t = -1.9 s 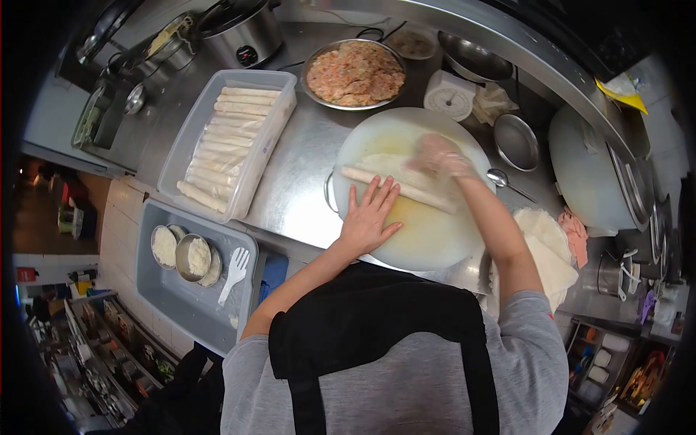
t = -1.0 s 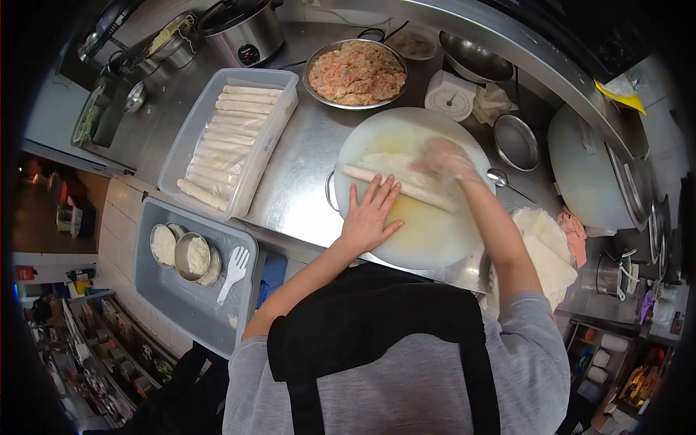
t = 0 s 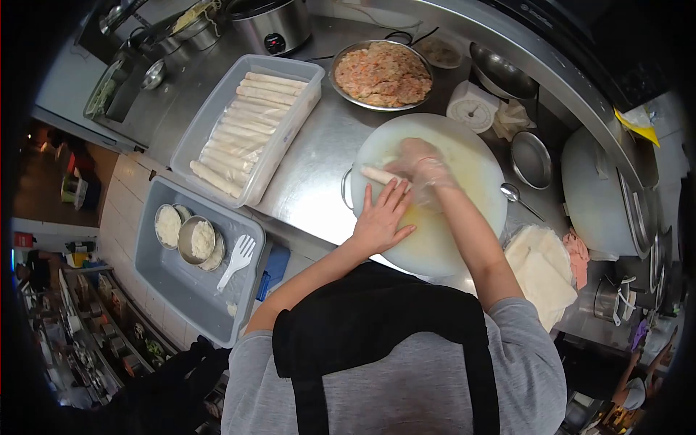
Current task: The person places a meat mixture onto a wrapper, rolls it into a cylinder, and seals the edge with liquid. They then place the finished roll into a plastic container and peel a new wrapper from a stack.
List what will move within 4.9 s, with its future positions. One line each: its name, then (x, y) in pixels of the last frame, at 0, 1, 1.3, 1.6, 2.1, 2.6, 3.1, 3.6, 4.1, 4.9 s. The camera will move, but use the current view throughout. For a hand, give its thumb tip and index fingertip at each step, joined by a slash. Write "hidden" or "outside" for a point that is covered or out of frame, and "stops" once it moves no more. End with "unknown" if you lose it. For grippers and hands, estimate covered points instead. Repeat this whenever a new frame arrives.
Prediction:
long spring roll: (405, 185) (414, 192) (414, 191) (414, 191) (419, 190) (429, 175) (435, 152) (485, 157) (450, 203) (460, 194)
left hand: (412, 227)/(410, 189) (413, 229)/(411, 188) (413, 241)/(424, 204) (415, 239)/(424, 201) (415, 235)/(427, 198) (433, 200)/(439, 165) (461, 159)/(463, 131) (495, 174)/(493, 158) (499, 184)/(501, 185) (501, 190)/(496, 189)
right hand: (395, 169)/(412, 155) (440, 192)/(459, 181) (434, 174)/(454, 171) (427, 159)/(448, 157) (464, 206)/(482, 200) (478, 188)/(482, 186) (495, 234)/(498, 232) (504, 223)/(510, 214) (482, 178)/(493, 161) (502, 203)/(500, 169)

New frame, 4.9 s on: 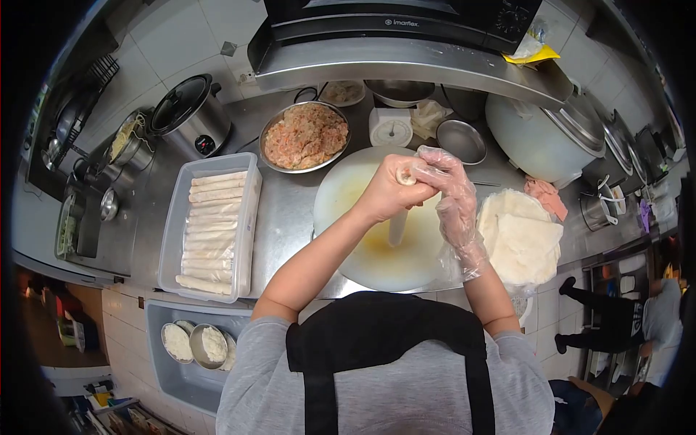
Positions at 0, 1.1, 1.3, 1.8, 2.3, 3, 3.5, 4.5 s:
long spring roll: (400, 209) (403, 182) (397, 193) (383, 223) (388, 192) (394, 183) (395, 184) (337, 250)
left hand: (433, 187)/(428, 189) (424, 188)/(417, 189) (422, 198)/(419, 192) (434, 197)/(429, 197) (291, 169)/(351, 156) (418, 185)/(418, 181) (418, 186)/(413, 190) (360, 207)/(353, 225)
right hand: (434, 198)/(421, 172) (414, 215)/(416, 181) (401, 207)/(404, 180) (410, 210)/(405, 177) (442, 189)/(426, 183) (413, 211)/(409, 189) (409, 189)/(408, 173) (373, 220)/(356, 200)

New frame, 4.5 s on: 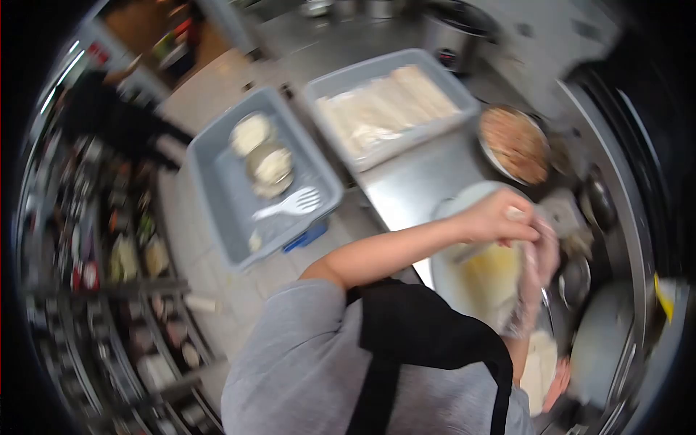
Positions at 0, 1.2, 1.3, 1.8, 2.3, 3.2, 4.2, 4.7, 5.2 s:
long spring roll: (487, 234) hidden hidden (518, 283) (468, 230) (419, 96) hidden hidden hidden
thin round wrapper: (539, 375) (539, 375) (539, 375) (539, 375) (539, 375) (539, 375) (529, 395) (533, 394) (575, 407)
left hand: (535, 233)/(516, 235) (514, 252)/(515, 247) (522, 253)/(525, 250) (542, 290)/(538, 288) (434, 146)/(464, 185) (399, 84)/(407, 77) (517, 299)/(522, 296) (511, 376)/(517, 371) (531, 330)/(533, 325)
right hand: (522, 249)/(526, 225) (507, 249)/(516, 228) (515, 254)/(525, 237) (545, 279)/(551, 266) (485, 261)/(486, 244) (435, 116)/(439, 113) (521, 374)/(534, 374) (521, 397)/(526, 394) (607, 372)/(606, 363)

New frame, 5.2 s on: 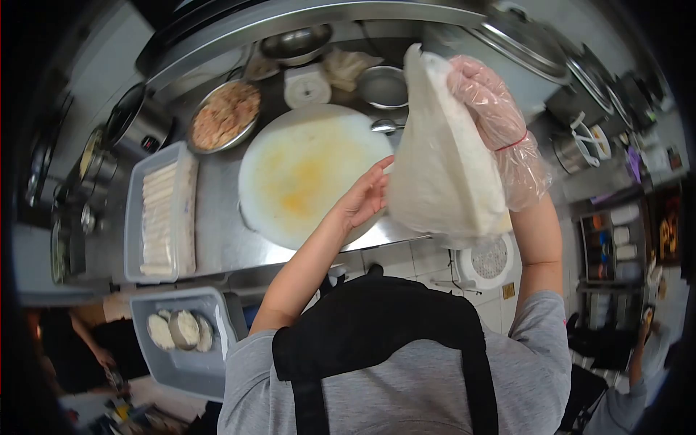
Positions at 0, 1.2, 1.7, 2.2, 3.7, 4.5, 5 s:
thin round wrapper: (444, 163) (303, 185) (291, 177) (307, 188) (311, 182) (315, 182) (319, 187)
left hand: (380, 170)/(390, 159) (283, 223)/(286, 212) (272, 189)/(284, 180) (281, 226)/(281, 198) (289, 200)/(281, 184) (275, 172)/(280, 171) (290, 181)/(294, 183)
right hand: (453, 79)/(441, 79) (289, 184)/(293, 165) (305, 112)/(295, 102) (305, 210)/(305, 203) (300, 197)/(301, 201) (288, 205)/(287, 191) (304, 177)/(302, 180)

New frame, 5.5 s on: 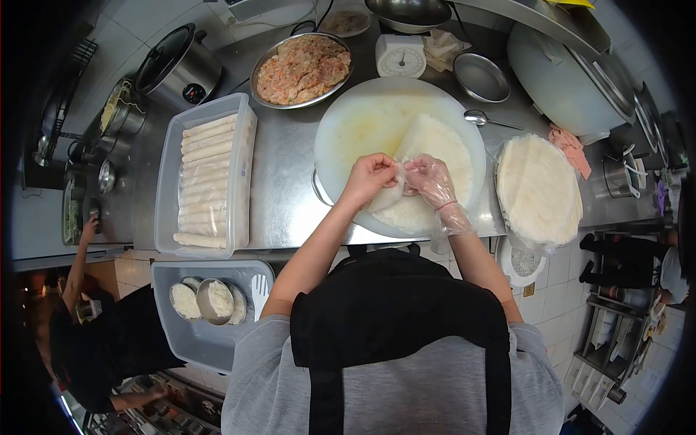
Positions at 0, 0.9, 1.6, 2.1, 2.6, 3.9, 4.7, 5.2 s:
thin round wrapper: (426, 172) (429, 173) (428, 176) (422, 181) (421, 180) (485, 138) (404, 186) (410, 198)
thin round wrapper: hidden hidden hidden hidden hidden hidden (381, 177) (386, 195)
left hand: (395, 168)/(397, 169) (391, 163)/(393, 164) (401, 158)/(398, 157) (397, 158)/(394, 163) (417, 153)/(413, 138) (459, 141)/(459, 105) (358, 178)/(360, 166) (397, 155)/(396, 145)
right hand: (406, 172)/(407, 166) (404, 162)/(403, 160) (410, 160)/(409, 160) (427, 158)/(427, 158) (424, 158)/(424, 158) (470, 144)/(470, 131) (420, 156)/(418, 147) (409, 152)/(411, 142)

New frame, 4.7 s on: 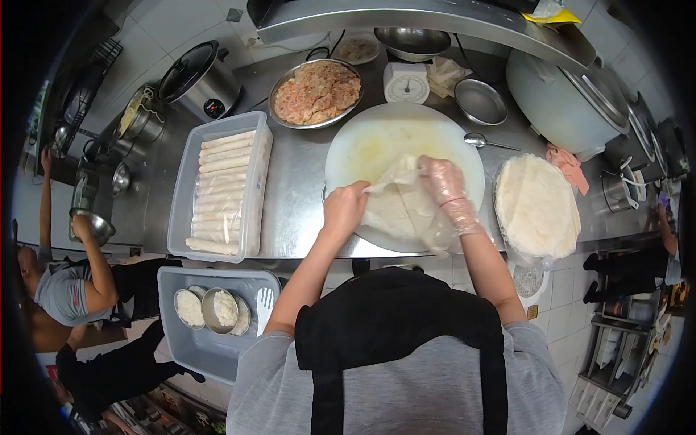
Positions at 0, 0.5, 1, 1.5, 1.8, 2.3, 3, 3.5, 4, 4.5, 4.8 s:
thin round wrapper: (407, 203) (413, 214) (469, 184) (511, 200) (557, 239) (592, 293) (393, 166) (393, 160) (392, 165) (392, 176) (398, 172)
thin round wrapper: (386, 196) (391, 213) (375, 174) (380, 181) (397, 175) (555, 199) (539, 206) stops
left hand: (365, 194)/(367, 184) (401, 175)/(400, 165) (340, 162)/(343, 166) (333, 160)/(338, 159) (387, 133)/(392, 134) (549, 172)/(544, 158) (346, 155)/(338, 146) (346, 164)/(349, 152) (350, 193)/(352, 180) (346, 214)/(343, 201) (369, 215)/(367, 199)
right hand: (422, 176)/(420, 167) (412, 172)/(414, 163) (490, 164)/(491, 164) (550, 183)/(551, 181) (595, 237)/(593, 233) (608, 292)/(615, 276) (448, 144)/(445, 137) (441, 164)/(450, 155) (436, 189)/(451, 169) (443, 165)/(451, 152) (439, 151)/(447, 144)

